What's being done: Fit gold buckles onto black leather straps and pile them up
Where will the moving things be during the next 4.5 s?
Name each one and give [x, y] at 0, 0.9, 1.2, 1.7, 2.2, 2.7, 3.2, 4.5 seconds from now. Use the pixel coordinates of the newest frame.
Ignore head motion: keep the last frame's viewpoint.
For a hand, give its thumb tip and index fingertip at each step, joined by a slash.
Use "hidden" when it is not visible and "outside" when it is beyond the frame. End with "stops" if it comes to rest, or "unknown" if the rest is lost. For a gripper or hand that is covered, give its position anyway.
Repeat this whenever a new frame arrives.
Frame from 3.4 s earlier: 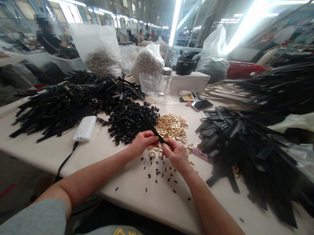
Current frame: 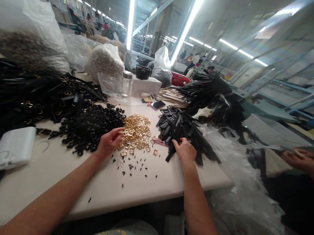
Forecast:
pink thread snips: [159, 142] [149, 115] [129, 112] stops
black leather strap: hidden hidden hidden hidden hidden hidden [167, 140] [138, 141]
left hand: [122, 135]/[124, 129] [124, 136]/[126, 134] [124, 136]/[126, 134] [124, 136]/[125, 134] [124, 136]/[126, 134] [125, 137]/[126, 135] [125, 136]/[126, 134] [129, 135]/[129, 132]
right hand: [175, 139]/[180, 140] [149, 115]/[150, 117] [154, 117]/[160, 109] [168, 129]/[180, 126] [166, 129]/[174, 121] [168, 136]/[164, 124] [165, 130]/[166, 127] [134, 144]/[133, 140]

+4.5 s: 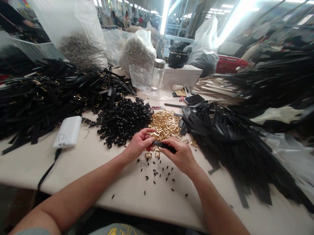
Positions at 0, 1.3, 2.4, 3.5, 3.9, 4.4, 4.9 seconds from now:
left hand: [156, 138]/[155, 132] [155, 138]/[155, 146] [161, 148]/[158, 146] [157, 139]/[154, 143] [160, 146]/[157, 144] [161, 147]/[158, 142] [126, 130]/[130, 130]
right hand: [161, 148]/[160, 144] [164, 147]/[164, 143] [163, 148]/[162, 149] [167, 148]/[162, 144] [163, 147]/[162, 142] [161, 147]/[162, 146] [168, 144]/[169, 147]

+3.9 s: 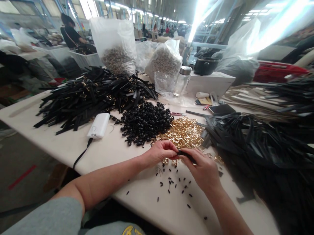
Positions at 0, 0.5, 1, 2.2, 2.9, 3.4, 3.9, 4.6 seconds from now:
black keeper loop: hidden hidden [147, 133] [182, 147] [180, 153] [178, 155] [183, 151] [180, 156]
left hand: [179, 154]/[176, 151] [180, 155]/[178, 150] [146, 131]/[150, 132] [182, 148]/[176, 149] [180, 154]/[175, 150] [181, 152]/[176, 150] [184, 153]/[181, 149] [184, 155]/[177, 152]
right hand: [182, 155]/[181, 150] [180, 156]/[181, 155] [189, 153]/[189, 157] [187, 153]/[187, 155] [185, 157]/[185, 159] [183, 159]/[182, 160] [187, 153]/[184, 150] [182, 158]/[183, 162]

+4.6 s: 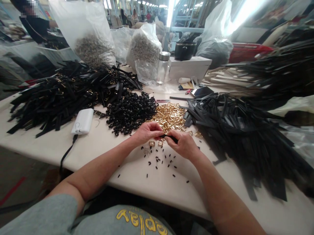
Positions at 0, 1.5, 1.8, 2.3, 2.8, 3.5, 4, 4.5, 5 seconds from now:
black leather strap: [172, 138] [168, 135] [172, 134] [173, 132] [169, 133] [174, 132] [175, 148] [179, 147] [182, 152]
gold buckle: hidden hidden [158, 134] [164, 128] [162, 126] [164, 122] [163, 125] [167, 129] [167, 125]
left hand: [166, 134]/[161, 133] [153, 142]/[152, 145] [156, 137]/[156, 141] [166, 131]/[166, 123] [163, 126]/[162, 125] [164, 125]/[162, 122] [164, 124]/[163, 122] [168, 127]/[167, 126] [166, 125]/[165, 125]
right hand: [166, 137]/[168, 141] [166, 136]/[170, 140] [170, 133]/[171, 138] [170, 132]/[170, 137] [168, 132]/[168, 138] [171, 130]/[170, 134] [168, 129]/[167, 134] [169, 130]/[170, 137] [174, 128]/[172, 133]

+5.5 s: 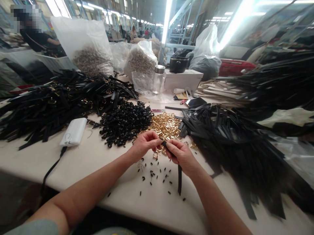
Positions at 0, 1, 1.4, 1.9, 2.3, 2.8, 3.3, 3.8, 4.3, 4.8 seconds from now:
black leather strap: [178, 164] [178, 167] [175, 168] [175, 169] [174, 168] [175, 171] [171, 169] [170, 169] [171, 170] [162, 146]
right hand: [165, 143]/[168, 151] [164, 145]/[166, 152] [163, 143]/[165, 150] [163, 144]/[164, 150] [162, 144]/[164, 151] [161, 147]/[162, 151] [161, 144]/[161, 150] [161, 146]/[160, 150] [162, 145]/[162, 151] [163, 148]/[163, 154]

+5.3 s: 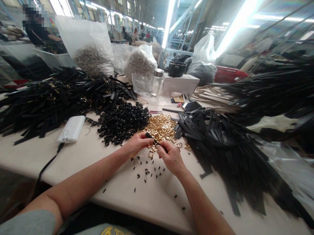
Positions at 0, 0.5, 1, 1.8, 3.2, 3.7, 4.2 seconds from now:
black leather strap: [157, 143] [158, 141] [158, 146] [158, 149] [165, 137] [169, 124] [153, 131]
gold buckle: [155, 142] [159, 141] [157, 145] [157, 147] [158, 146] [163, 141] [157, 146]
left hand: [155, 141]/[154, 139] [152, 136]/[158, 142] [156, 144]/[161, 141] [158, 147]/[159, 144] [160, 146]/[159, 147] [161, 145]/[159, 146] [157, 144]/[157, 145]
right hand: [157, 146]/[158, 152] [159, 144]/[162, 152] [157, 146]/[160, 153] [159, 146]/[161, 156] [155, 146]/[154, 141] [161, 141]/[157, 139] [154, 147]/[151, 151]

